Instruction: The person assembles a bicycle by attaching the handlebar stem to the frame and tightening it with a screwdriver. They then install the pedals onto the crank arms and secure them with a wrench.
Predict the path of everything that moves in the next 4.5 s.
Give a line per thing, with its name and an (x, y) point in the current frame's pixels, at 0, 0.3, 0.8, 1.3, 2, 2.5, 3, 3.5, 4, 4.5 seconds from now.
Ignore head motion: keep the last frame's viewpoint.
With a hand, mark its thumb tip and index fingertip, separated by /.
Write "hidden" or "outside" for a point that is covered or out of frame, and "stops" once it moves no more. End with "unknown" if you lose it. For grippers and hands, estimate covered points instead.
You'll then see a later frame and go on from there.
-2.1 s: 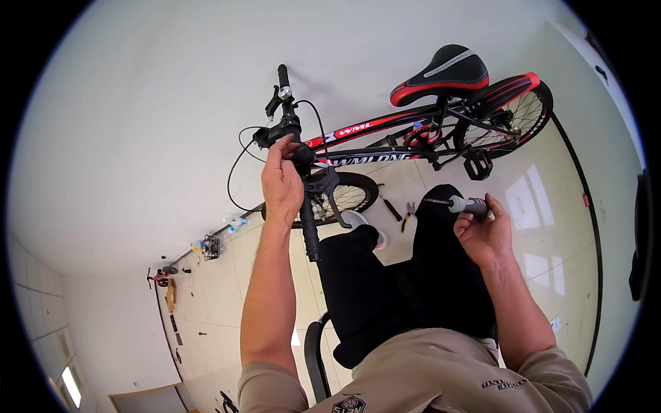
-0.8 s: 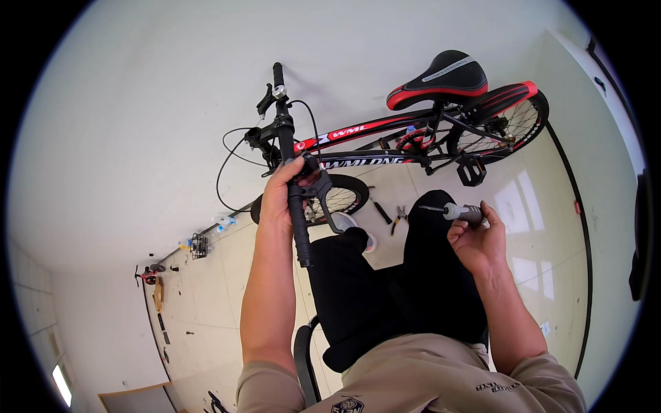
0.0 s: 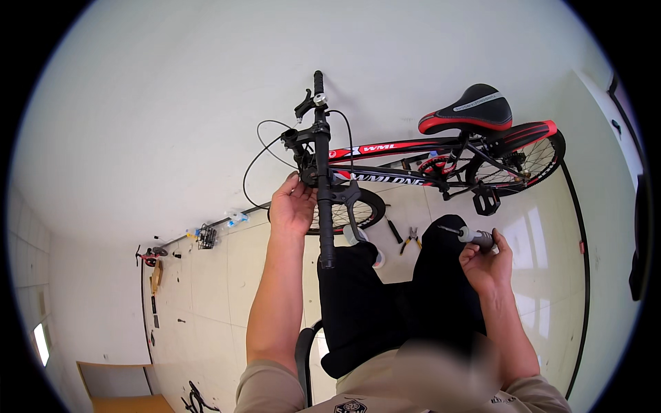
round black handlebar bell: (309, 173) (306, 169) (308, 172) (328, 176) (337, 170) (333, 160) (333, 162) (333, 166) (328, 159) (321, 157)
left hand: (294, 176)/(299, 169) (292, 175)/(287, 166) (297, 174)/(296, 166) (320, 181)/(328, 177) (335, 165)/(328, 160) (309, 158)/(334, 160) (315, 155)/(333, 165) (326, 151)/(333, 165) (314, 152)/(329, 161) (306, 154)/(327, 168)

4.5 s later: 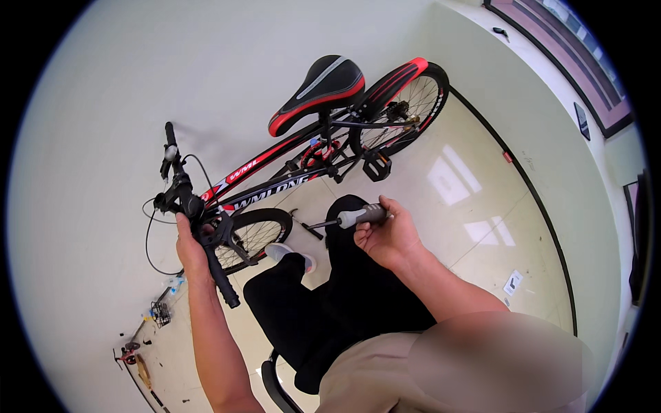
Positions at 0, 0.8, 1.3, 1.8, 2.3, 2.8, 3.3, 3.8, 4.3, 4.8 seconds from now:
grey-handled screwdriver: (353, 217) (367, 210) (373, 206) (370, 202) (273, 189) (224, 188) (216, 193) (224, 195) (212, 195) (219, 198)
round black handlebar bell: (193, 206) (199, 203) (202, 202) (205, 201) (200, 208) (195, 215) (194, 219) (194, 218) (194, 219) (198, 215)
left hand: (178, 212)/(204, 213) (183, 212)/(211, 215) (189, 208)/(183, 200) (190, 212)/(191, 193) (185, 222)/(188, 201) (181, 230)/(185, 208) (182, 232)/(184, 211) (181, 232)/(182, 211) (181, 231)/(186, 211) (181, 217)/(194, 207)
right hand: (383, 196)/(376, 210) (389, 196)/(383, 208) (389, 193)/(380, 203) (389, 187)/(374, 195) (309, 178)/(295, 170) (244, 185)/(234, 169) (237, 205)/(219, 183) (250, 209)/(234, 183) (233, 204)/(221, 180) (227, 208)/(220, 184)

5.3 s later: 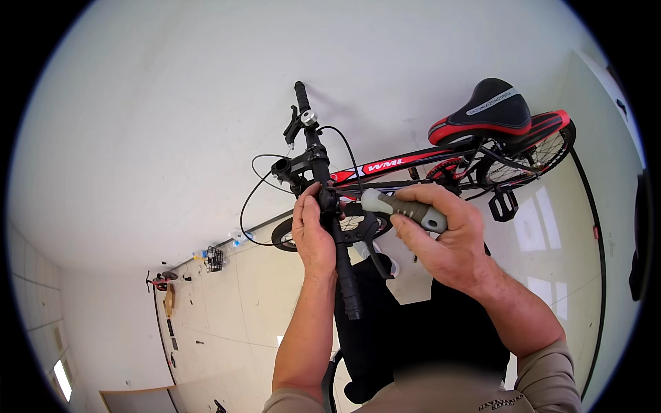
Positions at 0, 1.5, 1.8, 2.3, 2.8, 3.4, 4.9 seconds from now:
grey-handled screwdriver: (393, 206) (399, 191) (399, 183) (393, 176) (376, 149) (389, 159) (399, 184)
left hand: (307, 197)/(320, 184) (299, 202)/(310, 189) (296, 203)/(308, 191) (300, 201)/(311, 188) (305, 201)/(317, 189) stops
right hand: (400, 222)/(403, 198) (407, 196)/(404, 181) (404, 190)/(403, 177) (402, 185)/(400, 166) (386, 151)/(386, 146) (396, 150)/(398, 154) (409, 192)/(411, 180)

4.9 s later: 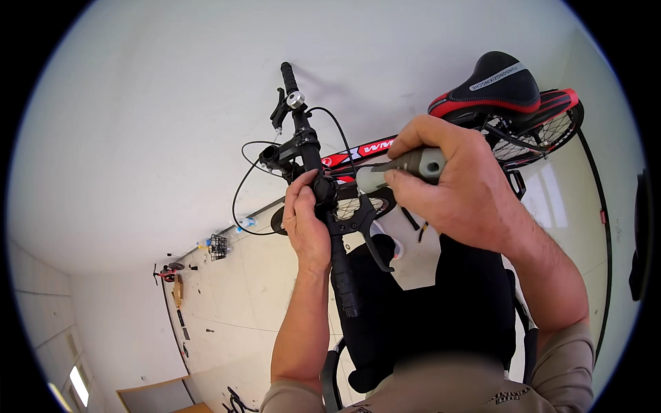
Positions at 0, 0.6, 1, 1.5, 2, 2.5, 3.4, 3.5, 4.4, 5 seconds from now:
grey-handled screwdriver: (393, 171) (403, 182) (423, 184) (451, 220) (485, 252) (488, 250) (488, 247) (488, 247) (488, 246) (482, 246)
round black handlebar bell: (323, 189) (324, 187) (325, 187) (342, 191) (345, 189) (343, 180) (331, 172) (331, 171) (331, 170) (325, 170)
left hand: (301, 188)/(311, 172) (302, 188)/(313, 171) (301, 185)/(313, 172) (298, 184)/(315, 163) (324, 199)/(328, 187) (310, 195)/(333, 184) (302, 192)/(335, 176) (302, 193)/(334, 176) (306, 190)/(331, 181) (304, 193)/(326, 182)
right hand: (404, 181)/(407, 166) (410, 185)/(415, 174) (435, 192)/(437, 176) (482, 216)/(473, 216) (506, 251)/(494, 255) (512, 247)/(496, 255) (511, 243)/(494, 253) (511, 243)/(494, 253) (511, 242)/(496, 250) (507, 242)/(491, 251)

